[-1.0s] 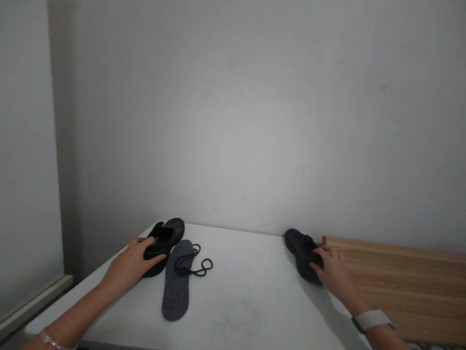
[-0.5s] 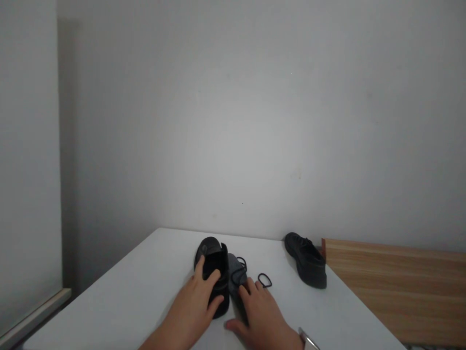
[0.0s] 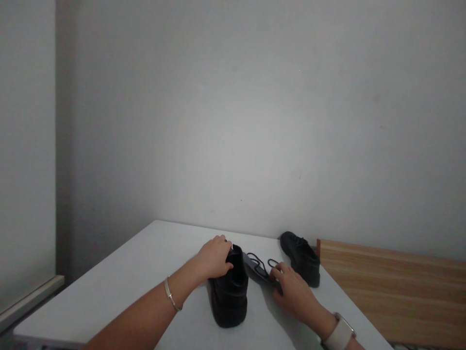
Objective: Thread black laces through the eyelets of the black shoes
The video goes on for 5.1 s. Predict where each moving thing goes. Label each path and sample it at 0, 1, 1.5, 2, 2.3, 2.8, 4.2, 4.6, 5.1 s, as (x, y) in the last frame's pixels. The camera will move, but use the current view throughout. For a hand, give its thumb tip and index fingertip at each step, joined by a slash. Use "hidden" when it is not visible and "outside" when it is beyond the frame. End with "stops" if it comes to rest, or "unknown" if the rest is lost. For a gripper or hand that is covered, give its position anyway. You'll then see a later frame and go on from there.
black leather shoe: (229, 287) (237, 291) (237, 291) (234, 287) (235, 288) (233, 290) (233, 289) (225, 297) (227, 297)
gray insole: (262, 274) (244, 267) (245, 275) (266, 261) (249, 263) hidden hidden hidden hidden
left hand: (232, 266)/(232, 252) (232, 241)/(228, 250) (228, 240)/(227, 246) (226, 241)/(225, 247) (226, 241)/(225, 247) (225, 241)/(225, 246) (226, 241)/(226, 246) (226, 240)/(227, 244) (224, 238)/(233, 264)
right hand: (280, 291)/(271, 282) (272, 283)/(262, 275) (266, 290)/(254, 275) (281, 266)/(278, 262) (266, 263)/(265, 265) (237, 266)/(236, 268) (249, 279)/(238, 284) (231, 290)/(227, 295) (267, 228)/(264, 233)

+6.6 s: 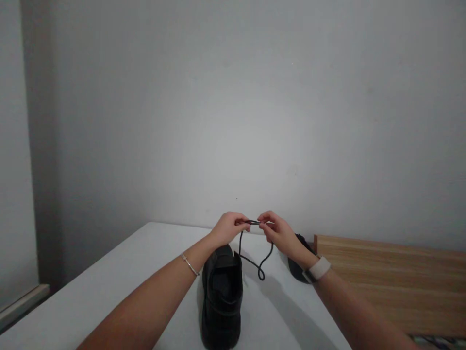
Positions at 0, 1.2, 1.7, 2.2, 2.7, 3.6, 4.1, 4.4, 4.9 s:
black shoelace: (257, 255) (236, 258) (209, 254) (208, 256) (210, 254) (198, 267) (197, 267) (197, 268) (246, 275)
left hand: (251, 227)/(253, 229) (178, 208)/(181, 212) (209, 251)/(205, 253) (212, 258)/(208, 258) (213, 256)/(212, 255) stops

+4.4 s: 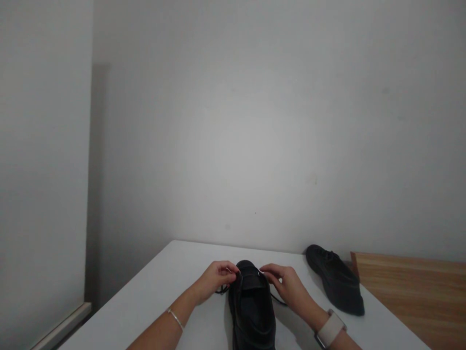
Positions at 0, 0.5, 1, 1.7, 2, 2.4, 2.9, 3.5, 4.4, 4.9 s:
black leather shoe: (252, 308) (252, 308) (252, 308) (252, 308) (252, 308) (244, 304) (246, 301) (246, 300) (252, 293) (252, 296)
black shoelace: (224, 289) (278, 299) (279, 307) (247, 255) (256, 245) (254, 240) (252, 238) (254, 236) (249, 234) (253, 235)
left hand: (240, 278)/(240, 274) (239, 278)/(240, 274) (239, 280)/(239, 275) (222, 269)/(225, 271) (233, 257)/(230, 256) (238, 271)/(242, 258) (246, 288)/(242, 267) (246, 273)/(248, 271) (250, 271)/(242, 257) (249, 271)/(244, 261)
right hand: (264, 271)/(259, 275) (259, 270)/(254, 273) (246, 272)/(241, 274) (261, 226)/(257, 232) (274, 198)/(271, 206) (284, 188)/(280, 194) (284, 187)/(277, 188) (274, 197)/(268, 197) (271, 213)/(262, 205) (274, 206)/(266, 203)

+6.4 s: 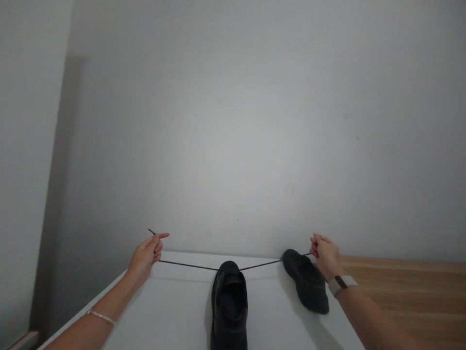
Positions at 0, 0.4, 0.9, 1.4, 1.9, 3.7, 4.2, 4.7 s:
black shoelace: (234, 267) (234, 268) (233, 274) (234, 273) (234, 273) hidden (232, 251) (231, 276)
left hand: (164, 232)/(170, 234) (207, 250)/(208, 250) (216, 277)/(216, 281) (217, 277)/(220, 281) (218, 276)/(223, 274) unknown
right hand: (310, 230)/(314, 236) (260, 249)/(259, 248) (245, 272)/(246, 275) stops

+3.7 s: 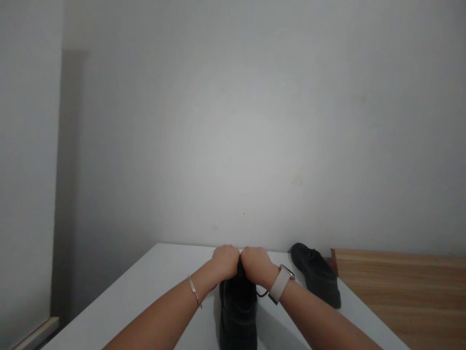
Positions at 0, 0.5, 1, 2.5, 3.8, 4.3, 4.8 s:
black shoelace: hidden (240, 246) (240, 270) (253, 255) (239, 268) (242, 273) (244, 274)

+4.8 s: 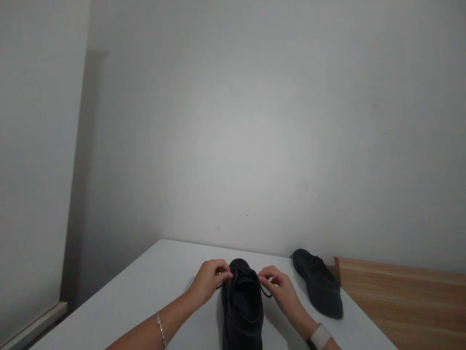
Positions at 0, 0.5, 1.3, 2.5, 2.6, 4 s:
black shoelace: (245, 275) (244, 273) (244, 274) (245, 253) (246, 252) (243, 271)
left hand: (232, 274)/(230, 279) (229, 275)/(232, 275) (233, 273)/(237, 274) (248, 227)/(244, 229) (252, 229)/(247, 230) (222, 246)/(222, 248)
right hand: (257, 276)/(258, 280) (257, 279)/(256, 281) (257, 273)/(250, 268) (249, 229)/(247, 232) (250, 227)/(249, 229) (270, 259)/(267, 258)

